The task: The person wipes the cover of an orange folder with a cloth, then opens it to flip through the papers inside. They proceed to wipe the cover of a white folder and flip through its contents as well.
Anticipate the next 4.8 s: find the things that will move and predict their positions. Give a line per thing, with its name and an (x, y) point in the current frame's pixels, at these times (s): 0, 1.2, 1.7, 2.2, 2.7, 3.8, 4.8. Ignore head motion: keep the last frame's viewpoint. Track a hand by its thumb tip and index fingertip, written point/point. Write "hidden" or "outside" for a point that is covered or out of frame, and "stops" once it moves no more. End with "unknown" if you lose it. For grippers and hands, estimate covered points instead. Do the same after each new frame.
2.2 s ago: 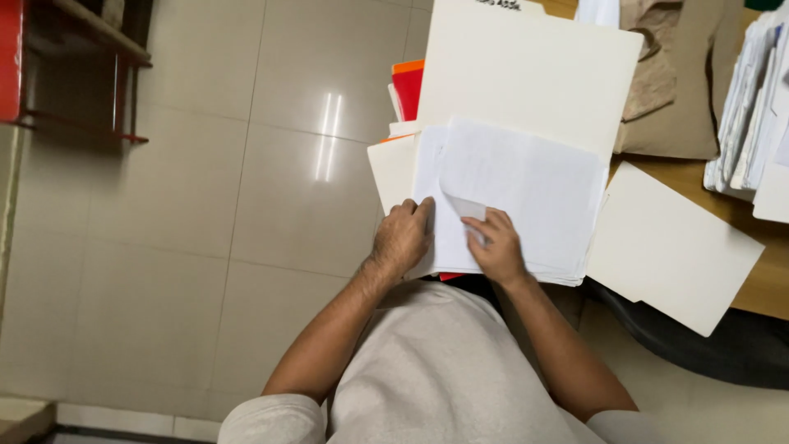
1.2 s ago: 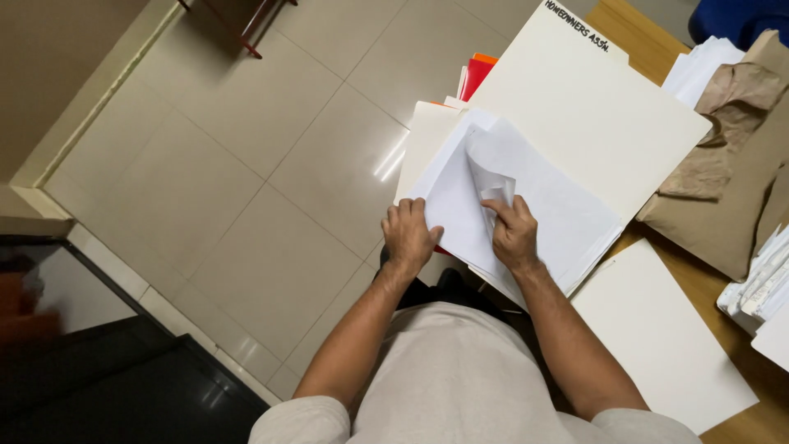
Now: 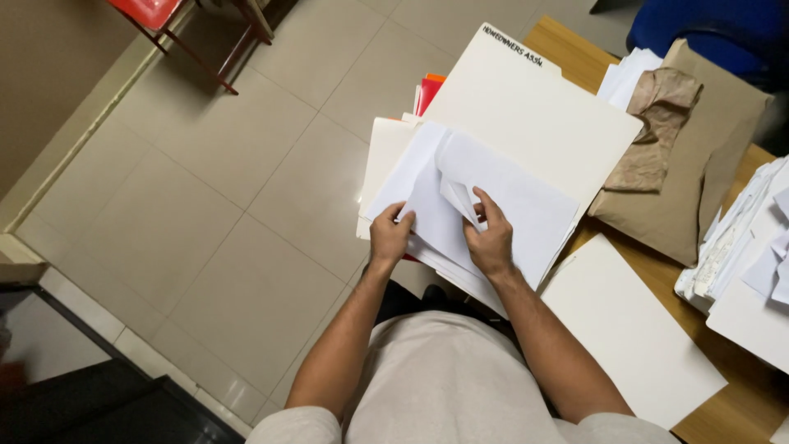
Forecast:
stack of white papers: (483, 212) (484, 218) (488, 221) (480, 210) (494, 203) (496, 206) (494, 199)
left hand: (411, 207)/(409, 206) (410, 227)/(393, 205) (409, 212)/(409, 206) (432, 205)/(434, 190) (420, 221)/(392, 181) (449, 208)/(435, 218) (426, 194)/(422, 165)
right hand: (466, 219)/(475, 187) (509, 239)/(528, 214) (475, 242)/(469, 220) (423, 232)/(439, 206) (499, 205)/(531, 180) (484, 209)/(486, 188) (448, 207)/(455, 193)

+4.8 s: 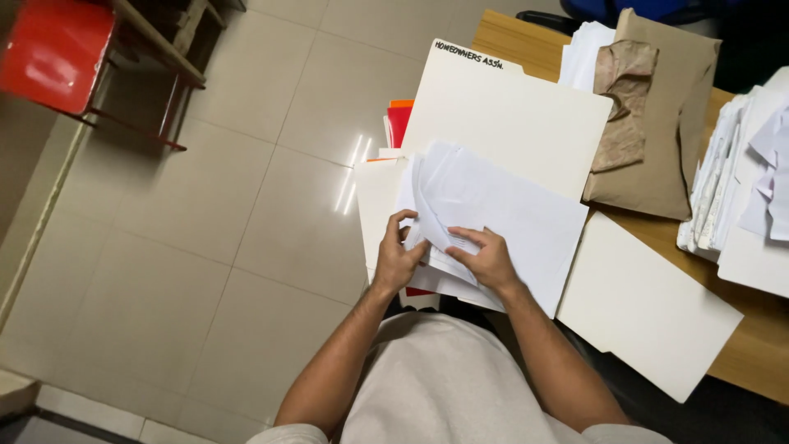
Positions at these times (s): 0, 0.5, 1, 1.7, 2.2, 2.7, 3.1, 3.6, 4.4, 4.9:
stack of white papers: (491, 228) (486, 235) (489, 237) (482, 230) (479, 228) (486, 221) (487, 216) (487, 225) (510, 222) (503, 227)
left hand: (425, 242)/(412, 213) (422, 242)/(425, 232) (421, 245)/(419, 246) (434, 229)/(432, 242) (436, 224)/(434, 209) (407, 252)/(368, 235) (414, 247)/(376, 231) (391, 238)/(387, 233) (422, 247)/(401, 231) (417, 236)/(416, 226)
right hand: (449, 247)/(451, 230) (450, 243)/(455, 241) (462, 238)/(477, 215) (449, 239)/(447, 231) (457, 241)/(463, 209) (485, 223)/(492, 192) (491, 216)/(503, 185) (491, 222)/(483, 218) (498, 231)/(501, 220) (495, 238)/(497, 230)

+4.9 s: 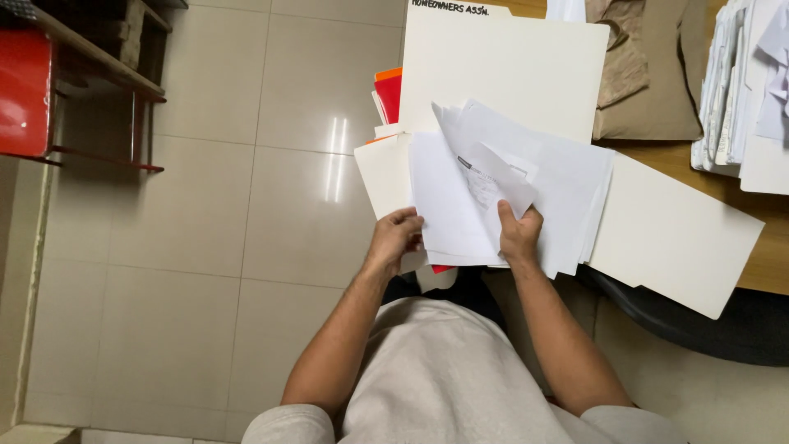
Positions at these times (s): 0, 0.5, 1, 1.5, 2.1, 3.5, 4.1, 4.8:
stack of white papers: (508, 191) (490, 202) (491, 196) (485, 198) (478, 186) (493, 201) (485, 206) (484, 208)
left hand: (421, 219)/(417, 208) (428, 213)/(421, 222) (426, 212)/(424, 209) (442, 204)/(472, 191) (408, 243)/(370, 229) (412, 213)/(385, 201) (429, 205)/(399, 177) (443, 203)/(402, 177)
right hand: (501, 203)/(501, 194) (438, 235)/(443, 209) (488, 194)/(483, 189) (487, 208)/(481, 183) (497, 183)/(491, 172) (537, 183)/(552, 160) (551, 204)/(560, 197) (553, 196)/(552, 195)

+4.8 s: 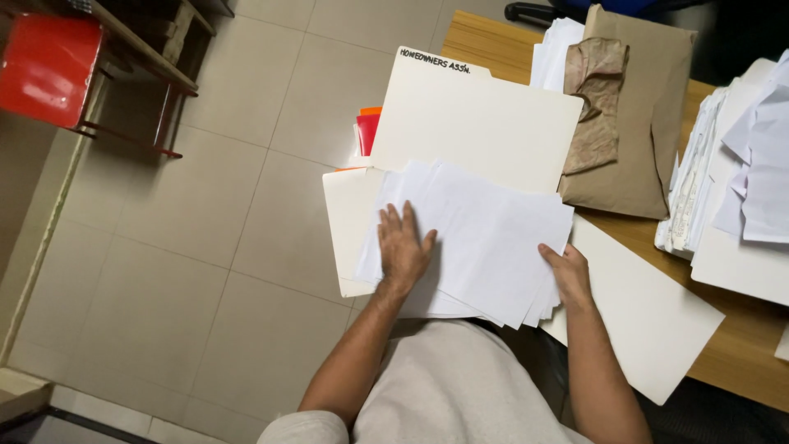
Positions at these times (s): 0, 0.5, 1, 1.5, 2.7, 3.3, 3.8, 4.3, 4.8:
stack of white papers: (471, 244) (465, 242) (463, 241) (464, 241) (491, 215) (469, 228) (478, 246) (480, 235) (484, 222)
left hand: (431, 232)/(397, 201) (412, 213)/(377, 186) (416, 212)/(377, 179) (410, 208)/(371, 190) (393, 211)/(397, 197) (393, 240)/(379, 212) (392, 240)/(392, 216) (390, 228)/(389, 218) (395, 225)/(391, 214)
right hand: (541, 245)/(542, 244) (528, 247)/(529, 243) (524, 248)/(526, 241) (525, 249)/(530, 241) (577, 242)/(591, 224) (547, 249)/(555, 232) (555, 245)/(554, 231) (552, 246)/(561, 234) (553, 235)/(561, 224)

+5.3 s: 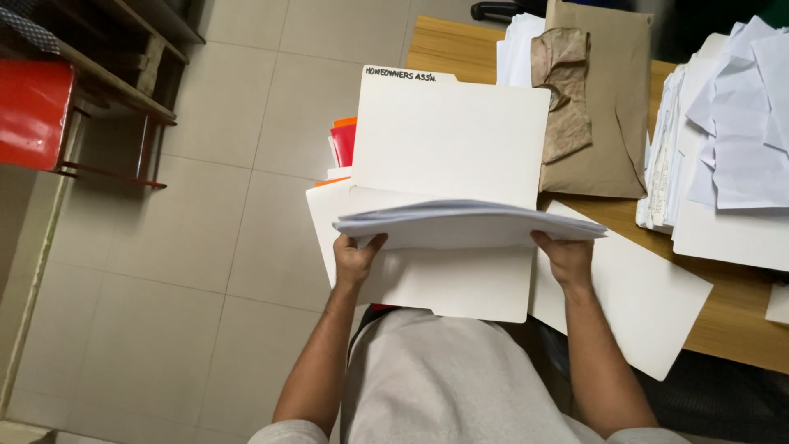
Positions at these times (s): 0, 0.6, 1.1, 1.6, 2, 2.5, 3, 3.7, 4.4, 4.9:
stack of white papers: (466, 224) (467, 223) (459, 213) (456, 246) (451, 237) (448, 241) (457, 291) (437, 334) (429, 331) (423, 329)
white folder labeled Homeowners Ass'n: (446, 185) (446, 185) (446, 185) (446, 185) (446, 185) (465, 173) (457, 234) (444, 268) (419, 289) (410, 245)
left hand: (382, 236)/(377, 226) (389, 240)/(380, 232) (387, 239)/(380, 232) (394, 260)/(373, 250) (389, 253)/(352, 224) (382, 254)/(388, 231) (348, 242)/(350, 238) (363, 265)/(345, 238) (355, 252)/(337, 229) (341, 217)/(327, 188)
right hand: (532, 230)/(542, 214) (528, 221)/(536, 206) (530, 223)/(531, 212) (509, 248)/(511, 245) (526, 228)/(541, 225) (533, 182)/(544, 164) (534, 206)/(532, 200) (525, 278)/(549, 264) (482, 343)/(492, 322) (481, 292)/(501, 276)

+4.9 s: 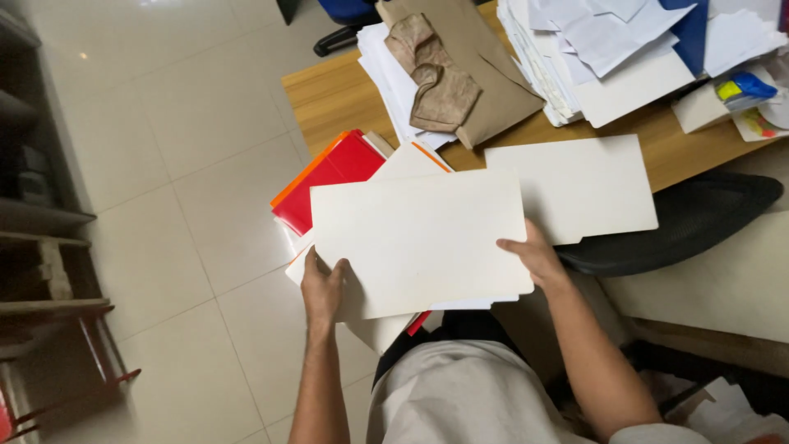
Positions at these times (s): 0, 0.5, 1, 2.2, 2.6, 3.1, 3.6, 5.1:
stack of white papers: (475, 303) (484, 269) hidden hidden hidden hidden hidden hidden
white folder labeled Homeowners Ass'n: (422, 243) (430, 221) (463, 205) (428, 237) (428, 237) (428, 237) (428, 237) (419, 249)
brown cloth: (432, 76) (432, 76) (448, 64) (445, 159) (363, 237) (358, 248) (371, 264) (418, 222)
left hand: (346, 261)/(315, 246) (369, 250)/(343, 232) (453, 103)/(441, 65) (458, 93)/(468, 66) (430, 280)/(435, 264) (371, 259)/(363, 239) (368, 288)/(372, 274) (449, 218)/(423, 196)
right hand: (496, 242)/(500, 221) (483, 200)/(490, 175) (504, 197)/(497, 181) (433, 163)/(427, 152) (408, 273)/(393, 258) (415, 268)/(413, 236) (410, 271)/(408, 265) (489, 216)/(487, 198)

